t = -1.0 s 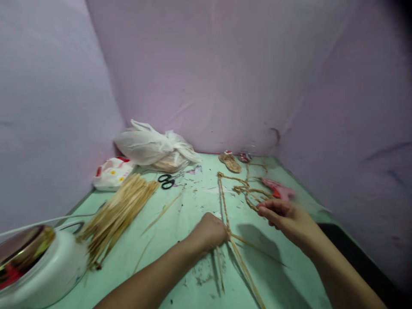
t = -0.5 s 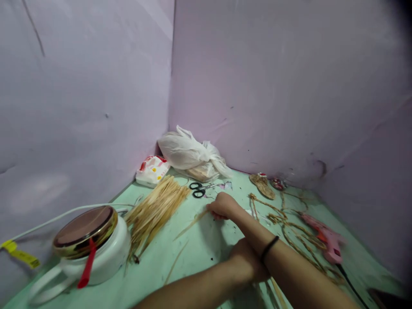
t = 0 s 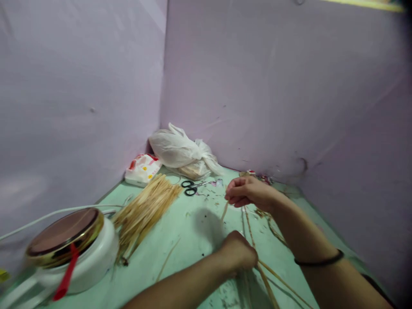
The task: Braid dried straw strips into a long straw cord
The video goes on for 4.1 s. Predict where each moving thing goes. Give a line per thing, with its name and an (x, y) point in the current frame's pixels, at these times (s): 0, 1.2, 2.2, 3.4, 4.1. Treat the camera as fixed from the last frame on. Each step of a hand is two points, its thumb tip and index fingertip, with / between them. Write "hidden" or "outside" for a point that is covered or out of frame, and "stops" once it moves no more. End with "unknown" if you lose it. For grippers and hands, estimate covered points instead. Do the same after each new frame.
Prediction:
braided straw cord: (250, 230) (259, 229) (261, 229) (262, 228) (257, 228)
single dried straw strip: (224, 214) (277, 286) (276, 302) (280, 306) outside
left hand: (263, 261)/(262, 257) (265, 261)/(259, 261) (266, 260)/(258, 263) (267, 259)/(264, 271) (267, 282)/(262, 284)
right hand: (228, 196)/(229, 196) (270, 261)/(271, 263) (270, 260)/(269, 263) (263, 255)/(270, 262) (261, 257)/(259, 260)

